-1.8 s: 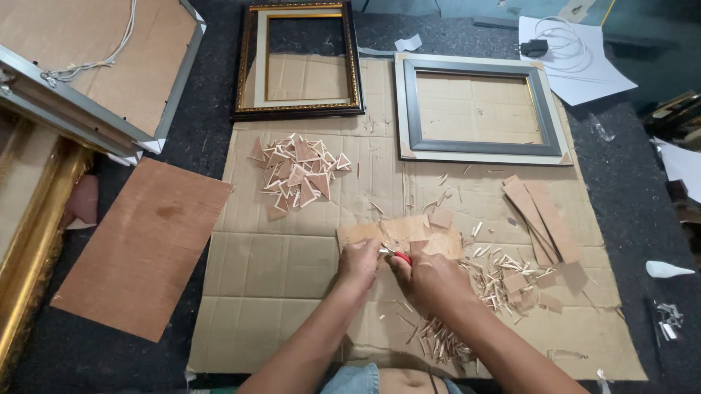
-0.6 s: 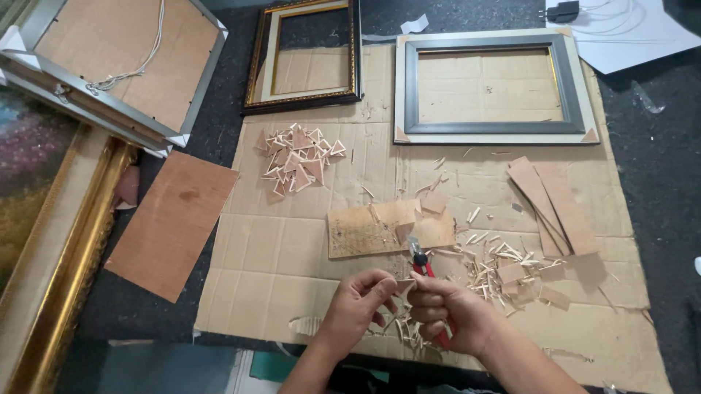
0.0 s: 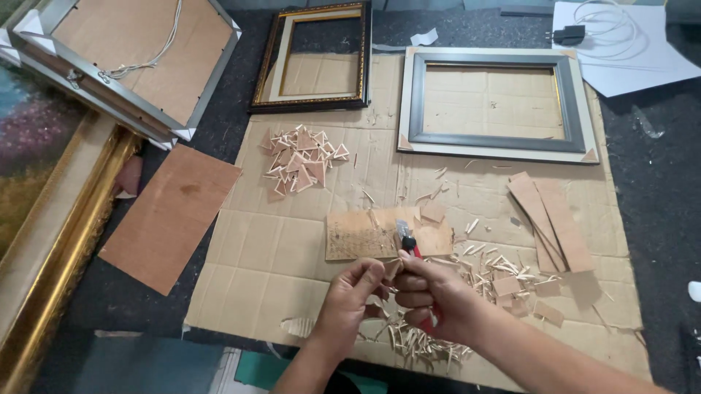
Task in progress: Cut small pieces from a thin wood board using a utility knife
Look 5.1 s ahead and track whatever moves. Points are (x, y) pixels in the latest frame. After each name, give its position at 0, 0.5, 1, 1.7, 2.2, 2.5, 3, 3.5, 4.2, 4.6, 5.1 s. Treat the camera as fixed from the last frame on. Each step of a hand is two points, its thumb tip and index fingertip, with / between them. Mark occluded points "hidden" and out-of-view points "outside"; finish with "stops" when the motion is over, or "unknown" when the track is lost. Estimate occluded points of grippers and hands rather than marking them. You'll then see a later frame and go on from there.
red utility knife: (413, 254) (370, 270) (359, 294) (398, 268) (405, 236) (397, 237) (381, 233) (367, 258) (367, 257) (362, 250) (382, 267)
small triangular wood piece: (392, 269) (352, 258) (259, 159) hidden hidden hidden hidden hidden hidden hidden hidden
small triangular wood piece: (400, 239) (400, 239) (400, 239) (400, 239) (401, 243) (381, 249) (372, 248) (365, 250) (367, 251) (361, 249) (365, 242)
left hand: (381, 266)/(384, 279) (339, 252)/(336, 261) (248, 161)/(270, 156) (307, 232)/(324, 227) (344, 242)/(356, 243) (363, 245)/(368, 236) (357, 232)/(352, 251) (345, 236)/(343, 251) (347, 238)/(342, 245) (343, 238)/(337, 246) (349, 240)/(346, 249)
right hand: (403, 255)/(420, 282) (362, 255)/(376, 275) (363, 267)/(370, 289) (373, 265)/(386, 291) (394, 248)/(398, 238) (374, 241)/(382, 255) (361, 243)/(367, 257) (357, 257)/(363, 265) (357, 258)/(370, 270) (352, 250)/(369, 267) (374, 241)/(367, 263)

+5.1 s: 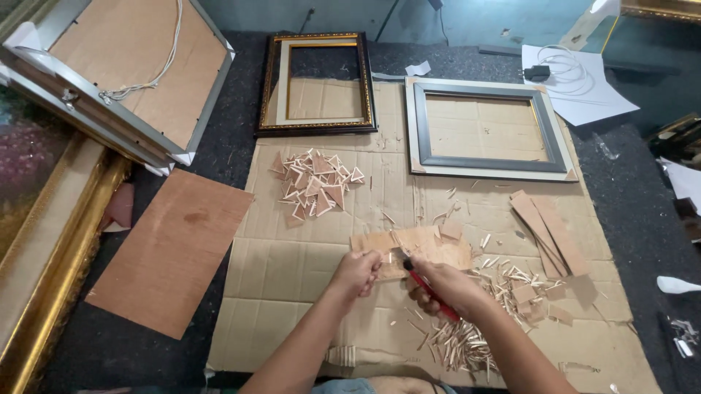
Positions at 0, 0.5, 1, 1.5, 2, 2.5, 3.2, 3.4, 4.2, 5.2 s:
red utility knife: (425, 285) (435, 260) (440, 271) (428, 254) (424, 262) (399, 268) (397, 265) (420, 285) (404, 258) (396, 284)
small triangular wood piece: (384, 260) (408, 266) (404, 264) (398, 259) (401, 255) (380, 262) (379, 263) (373, 253) (380, 264) (377, 273)
left hand: (380, 260)/(378, 269) (412, 271)/(400, 276) (394, 260)/(385, 261) (397, 271)/(393, 274) (402, 260)/(398, 243) (375, 259)/(374, 257) (374, 260)/(373, 258) (368, 252)/(367, 251) (377, 250)/(382, 264) (366, 260)/(378, 267)
right hand: (415, 260)/(407, 282) (413, 261)/(423, 277) (428, 255)/(433, 270) (402, 258)/(404, 270) (411, 260)/(416, 267) (394, 271)/(397, 283) (395, 266)/(402, 287) (407, 262)/(402, 290) (386, 261)/(392, 283) (389, 284)/(397, 296)

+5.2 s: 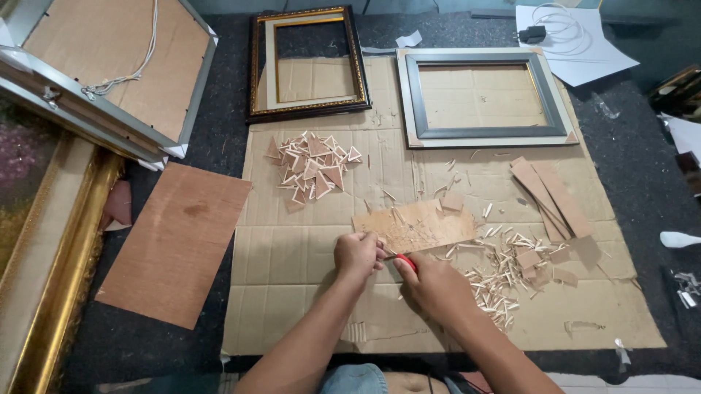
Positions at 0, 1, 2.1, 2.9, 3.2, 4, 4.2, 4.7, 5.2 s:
red utility knife: (404, 260) (403, 260) (418, 264) (456, 289) (472, 297) (481, 203) (477, 197) (478, 198) (471, 201)
small triangular wood piece: (384, 252) (385, 251) (381, 253) (343, 221) (324, 215) (271, 199) stops
left hand: (372, 240)/(384, 246) (373, 238)/(385, 243) (374, 246)/(378, 265) (324, 219)/(333, 224) (304, 190)/(318, 185) (390, 243)/(392, 229) (392, 240)/(382, 224) (500, 263)/(459, 221) (398, 242)/(398, 231)
right hand: (397, 262)/(406, 273) (397, 260)/(406, 274) (402, 254)/(390, 269) (432, 279)/(432, 304) (448, 289)/(457, 321) (470, 214)/(475, 200) (465, 207)/(470, 195) (472, 214)/(477, 209) (457, 221)/(460, 205)

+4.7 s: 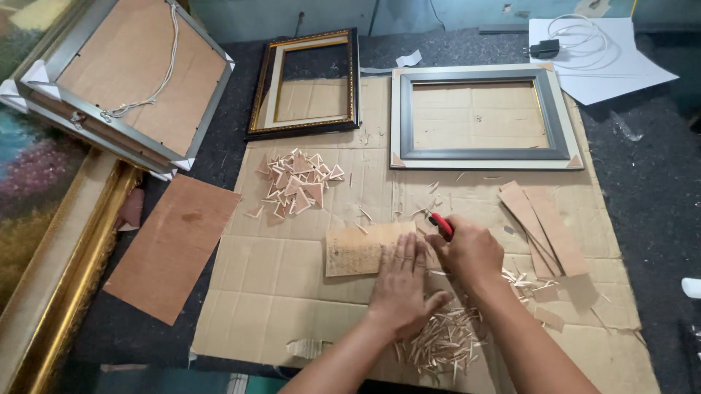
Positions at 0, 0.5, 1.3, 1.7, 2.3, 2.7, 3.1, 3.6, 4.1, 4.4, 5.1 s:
red utility knife: (441, 224) (433, 227) (387, 246) (384, 243) (386, 262) (391, 279) (392, 280) (398, 257) (383, 234) (378, 236) (393, 277)
small brown plywood piece: (425, 227) (412, 228) (377, 236) (375, 237) (386, 241) (388, 240) (383, 237) (386, 236) (379, 230) (380, 232) (393, 235)
left hand: (453, 295)/(423, 246) (358, 263)/(358, 252) (370, 244)/(363, 249) (371, 246)/(363, 244) (372, 248)/(368, 242) (373, 248)/(372, 243) (366, 239)/(366, 224) (375, 241)/(372, 240) (375, 239)/(369, 237) (375, 239)/(368, 236) (379, 244)/(376, 237)
right hand: (432, 240)/(442, 235) (414, 246)/(423, 230) (376, 249)/(391, 263) (376, 247)/(392, 259) (382, 266)/(397, 283) (385, 285)/(400, 298) (384, 285)/(398, 298) (389, 261)/(402, 277) (377, 237)/(391, 251) (370, 239)/(385, 256) (386, 282)/(401, 297)

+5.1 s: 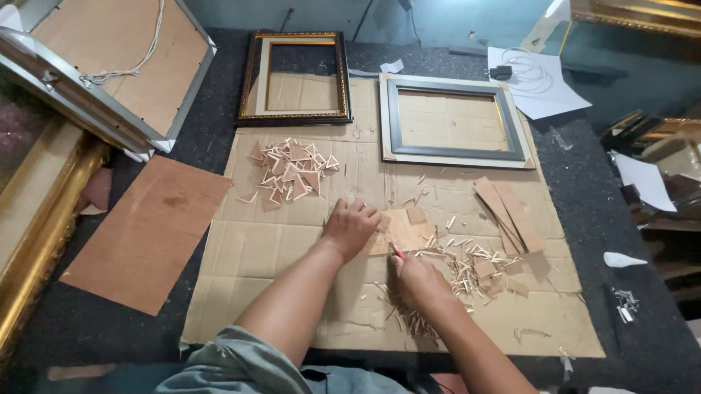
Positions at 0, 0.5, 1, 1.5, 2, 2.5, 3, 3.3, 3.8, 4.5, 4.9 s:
red utility knife: (399, 254) (411, 234) (398, 229) (405, 225) (396, 231) (382, 248) (380, 248) (378, 246) (379, 242) stops
small brown plywood piece: (383, 222) (386, 232) (362, 234) (373, 222) (361, 237) stops
left hand: (374, 229)/(373, 222) (381, 227)/(382, 227) (369, 236)/(366, 229) (372, 220)/(372, 218) (355, 232)/(361, 245) stops
right hand: (396, 257)/(403, 273) (390, 246)/(401, 259) (381, 242)/(391, 253) (385, 227)/(389, 236) (383, 242)/(388, 243) (375, 248)/(381, 249) (372, 249)/(387, 257) (371, 249)/(388, 253) (375, 243)/(383, 253) stops

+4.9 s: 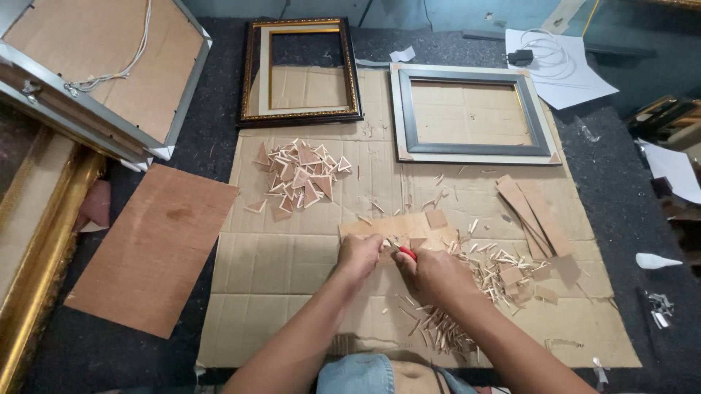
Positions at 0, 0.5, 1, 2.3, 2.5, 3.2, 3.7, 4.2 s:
red utility knife: (406, 253) (403, 253) (425, 241) (411, 251) (411, 265) (409, 269) (398, 257) (412, 271)
right hand: (401, 256)/(411, 270) (399, 257)/(414, 269) (404, 242)/(415, 263) (393, 259)/(399, 264) (404, 263)/(404, 273) (401, 267)/(407, 281) (393, 256)/(397, 274) (411, 272)/(417, 295)

